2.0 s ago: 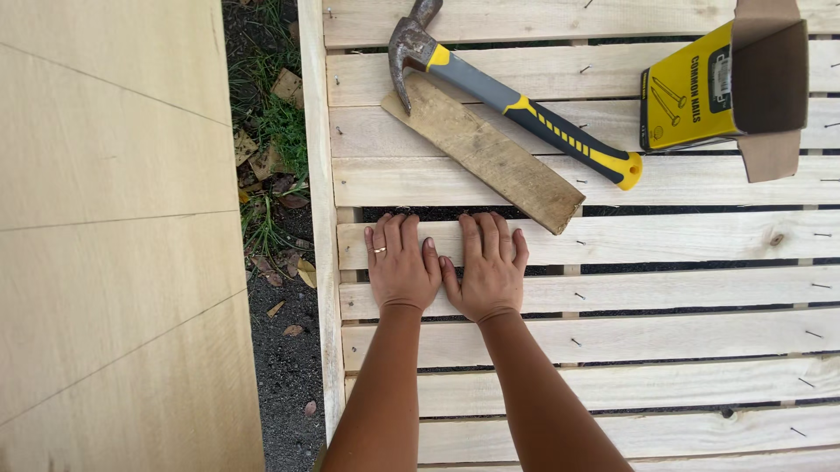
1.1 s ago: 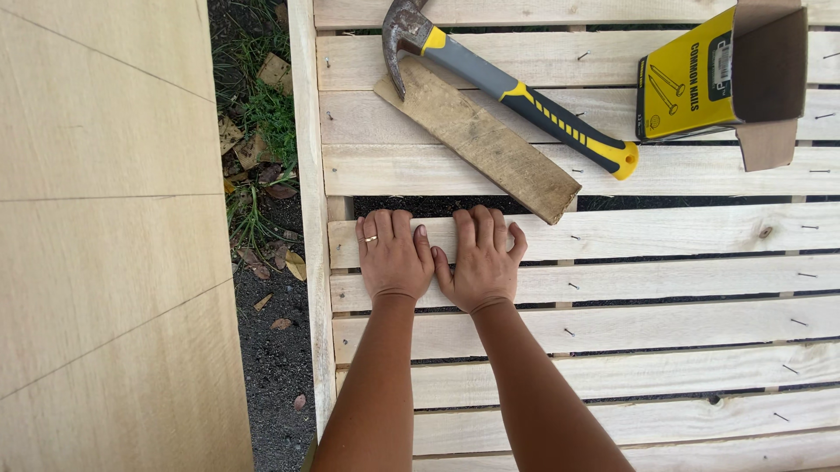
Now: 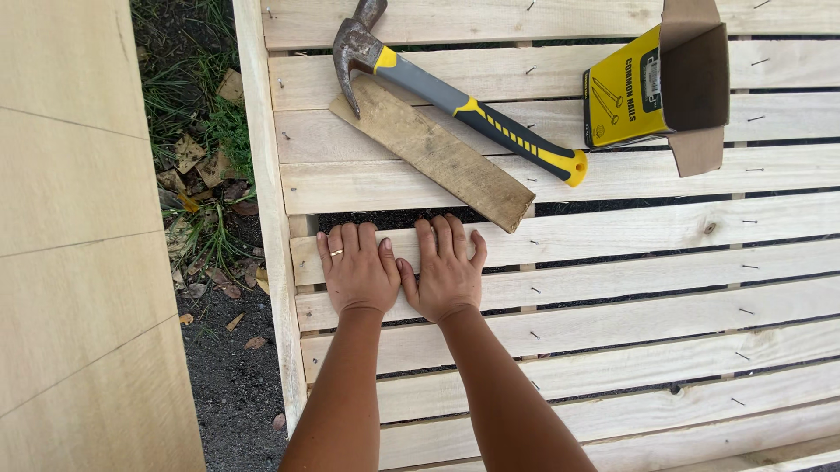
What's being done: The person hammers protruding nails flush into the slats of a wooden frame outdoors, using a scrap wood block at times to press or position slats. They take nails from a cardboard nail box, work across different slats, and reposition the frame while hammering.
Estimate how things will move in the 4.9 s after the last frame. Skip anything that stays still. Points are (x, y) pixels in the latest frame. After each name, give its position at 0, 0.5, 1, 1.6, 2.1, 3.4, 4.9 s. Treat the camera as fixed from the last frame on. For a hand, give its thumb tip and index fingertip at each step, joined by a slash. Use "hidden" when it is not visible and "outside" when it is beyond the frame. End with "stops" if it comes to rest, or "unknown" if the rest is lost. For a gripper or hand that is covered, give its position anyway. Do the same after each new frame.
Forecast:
claw hammer with yellow and grey handle: (453, 102) (453, 102) (453, 102) (453, 102) (453, 102) (453, 102) (435, 232)
pale wooden slat with a dark knot: (547, 239) (544, 240) (542, 240) (540, 237) (539, 236) (536, 233) (525, 227)
left hand: (388, 242)/(372, 235) (385, 242)/(371, 235) (390, 239)/(374, 232) (397, 251)/(372, 216) (400, 255)/(381, 218) (423, 239)/(407, 212) (418, 238)/(401, 212)
right hand: (402, 259)/(423, 219) (402, 261)/(423, 222) (405, 259)/(424, 222) (407, 254)/(428, 216) (408, 255)/(428, 217) (431, 238)/(442, 208) (429, 253)/(437, 265)

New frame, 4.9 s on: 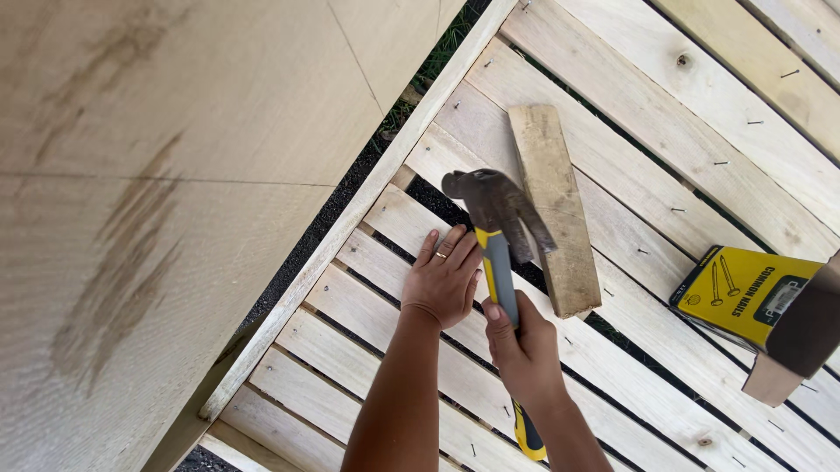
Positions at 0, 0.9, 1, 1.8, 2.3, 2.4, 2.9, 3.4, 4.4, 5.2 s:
claw hammer with yellow and grey handle: (503, 288) (458, 278) (477, 272) (472, 279) (468, 283) (450, 261) (457, 266) (532, 242) (642, 135) (642, 135)
left hand: (475, 276)/(476, 244) (484, 273)/(489, 234) (488, 271)/(481, 241) (488, 274)/(493, 237) (490, 270)/(495, 234) (488, 271)/(495, 231) (490, 266)/(493, 233) (479, 263)/(485, 226) (457, 285)/(462, 245) (481, 224)/(494, 193)
right hand: (490, 304)/(484, 316) (461, 290)/(469, 299) (472, 286)/(474, 300) (466, 290)/(469, 307) (461, 289)/(467, 297) (449, 272)/(464, 293) (460, 280)/(471, 306) (526, 262)/(533, 278) (530, 254)/(548, 239) (510, 261)/(550, 241)

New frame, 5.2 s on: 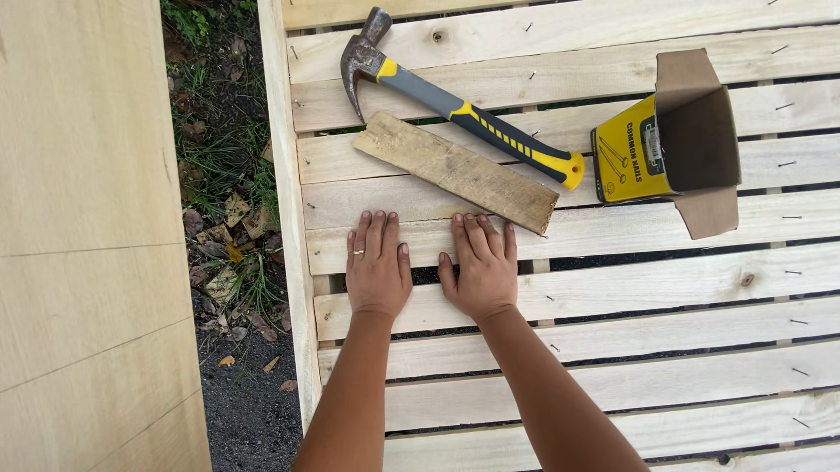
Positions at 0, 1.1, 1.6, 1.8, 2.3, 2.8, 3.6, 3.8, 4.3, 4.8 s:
claw hammer with yellow and grey handle: (450, 106) (450, 106) (450, 106) (450, 106) (450, 106) (450, 106) (450, 106) (450, 106) (450, 106) (448, 83)
scrap wood block: (457, 172) (441, 165) (460, 172) (468, 205) (450, 209) (448, 162) (399, 194) (416, 222) (441, 211) (446, 191)
pale wooden slat: (558, 235) (558, 235) (558, 235) (457, 225) (427, 235) (503, 229) (520, 231) (383, 256) stops
left hand: (402, 245)/(392, 214) (412, 249)/(390, 213) (403, 244)/(380, 212) (373, 253)/(347, 228) (356, 230)/(320, 255) (357, 228)/(322, 247) (366, 246)/(333, 253) (442, 212)/(358, 201) (458, 192)/(400, 194) (457, 181)/(401, 180)
right hand: (445, 253)/(459, 214) (467, 214)/(485, 167) (498, 207)/(501, 164) (498, 250)/(506, 212) (502, 245)/(482, 196) (504, 158)/(457, 130) (349, 241)/(390, 193) (360, 263)/(391, 212) (432, 115)/(426, 134) (474, 127)/(487, 102)

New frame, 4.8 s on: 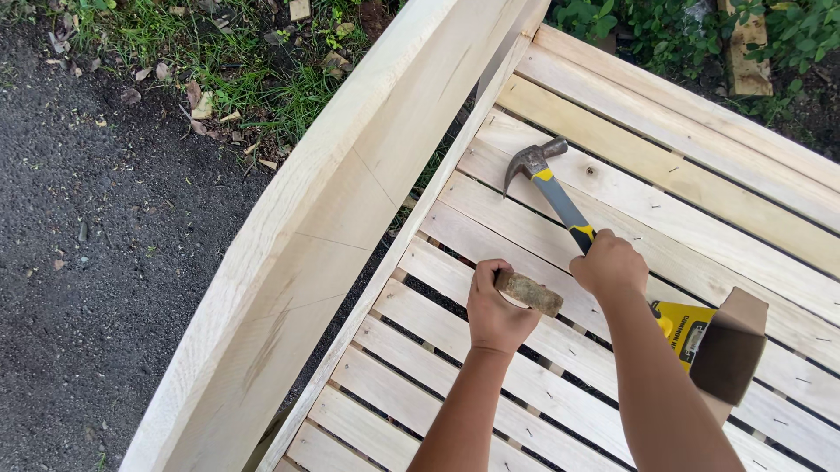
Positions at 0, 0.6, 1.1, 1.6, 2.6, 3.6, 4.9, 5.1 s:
claw hammer with yellow and grey handle: (576, 223) (547, 362) (565, 362) (557, 371) (530, 355) (531, 369) (501, 445) (508, 440)
scrap wood block: (526, 292) (503, 271) (515, 273) (511, 277) (491, 271) (489, 281) (499, 299) (499, 299)
left hand: (545, 296)/(508, 270) (550, 278)/(513, 255) (549, 275)/(513, 252) (542, 279)/(506, 256) (539, 275)/(503, 254) (536, 274)/(495, 247) (443, 338)/(442, 296) (444, 338)/(443, 298)
right hand: (575, 264)/(595, 253) (529, 390)/(553, 386) (544, 381)/(552, 393) (537, 381)/(545, 395) (519, 370)/(530, 397) (516, 377)/(520, 398) outside/(501, 464) (496, 462)/(510, 456)

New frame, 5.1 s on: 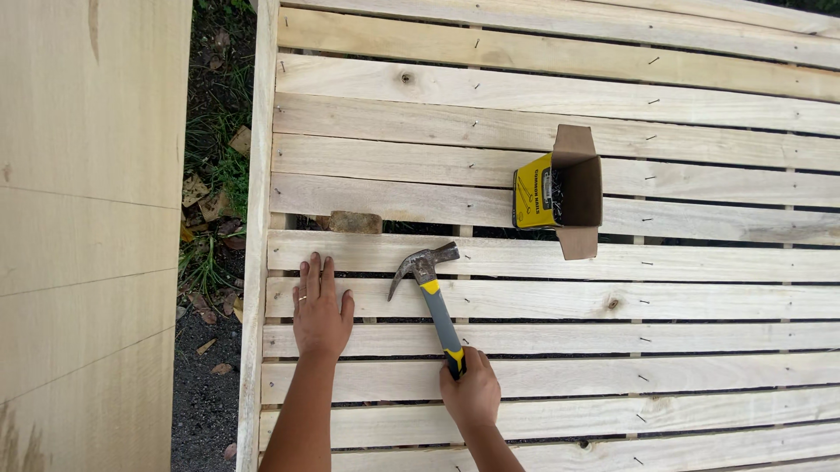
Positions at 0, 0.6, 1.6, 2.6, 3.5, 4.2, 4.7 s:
claw hammer with yellow and grey handle: (450, 342) (483, 311) (485, 304) (485, 304) (485, 304) (498, 329) (373, 294)
left hand: (350, 288)/(330, 252) (352, 291)/(335, 257) (355, 294)/(337, 256) (341, 241)/(329, 211) (340, 245)/(329, 221) (363, 239)/(340, 208) (368, 240)/(354, 222)
right hand: (449, 365)/(459, 354) (479, 325)/(497, 311) (368, 321)/(381, 279) (333, 252)/(323, 217) (420, 278)/(418, 255) (492, 346)/(500, 347) (379, 310)/(389, 309)

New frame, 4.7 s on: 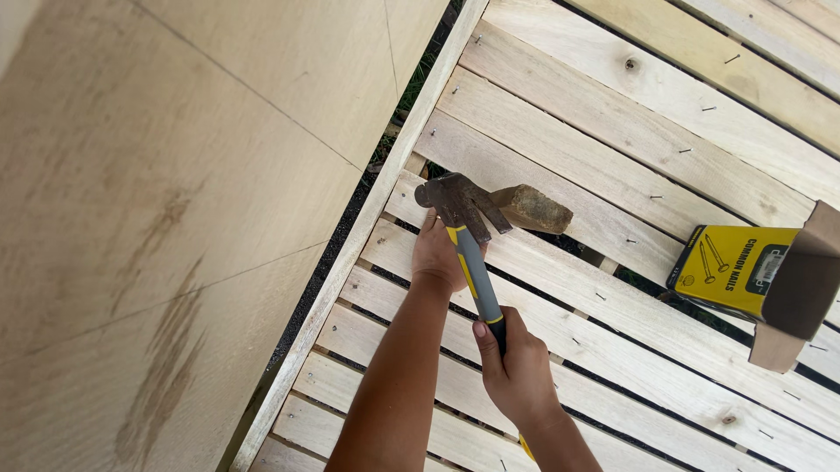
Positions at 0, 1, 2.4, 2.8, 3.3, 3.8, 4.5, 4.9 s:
claw hammer with yellow and grey handle: (488, 308) (467, 287) (503, 310) (500, 376) (500, 426) stops
scrap wood block: (532, 210) (532, 210) (532, 210) (532, 210) (574, 242) (733, 259) outside outside
left hand: (486, 238)/(476, 212) (489, 231)/(478, 193) (461, 263)/(447, 214) (444, 226)/(457, 163) (522, 222)/(530, 224) (668, 278)/(673, 250) outside outside
right hand: (480, 325)/(486, 327) (468, 300)/(482, 306) (497, 324)/(507, 327) (491, 374)/(504, 350) (567, 313)/(581, 289) (594, 278)/(645, 233) (406, 433)/(439, 352) outside

